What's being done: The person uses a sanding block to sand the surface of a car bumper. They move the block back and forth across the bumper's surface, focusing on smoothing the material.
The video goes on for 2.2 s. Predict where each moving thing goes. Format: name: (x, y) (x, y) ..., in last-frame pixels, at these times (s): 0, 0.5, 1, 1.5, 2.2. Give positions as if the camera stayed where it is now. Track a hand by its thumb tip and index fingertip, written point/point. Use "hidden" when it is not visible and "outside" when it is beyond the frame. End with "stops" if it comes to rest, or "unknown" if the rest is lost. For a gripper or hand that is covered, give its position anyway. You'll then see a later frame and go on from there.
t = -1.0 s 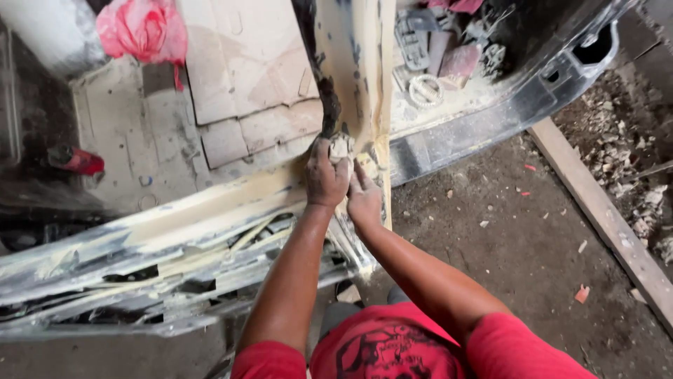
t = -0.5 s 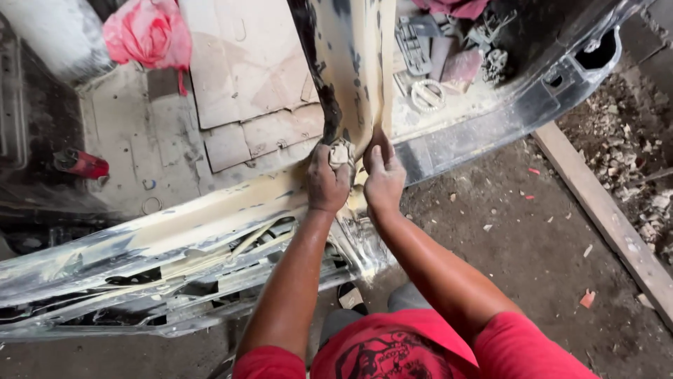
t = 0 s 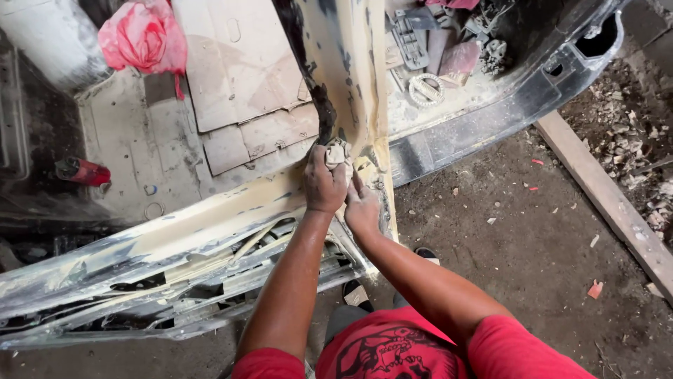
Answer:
small beige sanding block: (364, 168) (375, 142) (362, 166) (370, 151) (368, 171)
right hand: (356, 179)/(357, 164) (368, 155)/(362, 153) (356, 173)/(354, 160) (366, 162)/(367, 147) (356, 182)/(357, 168)

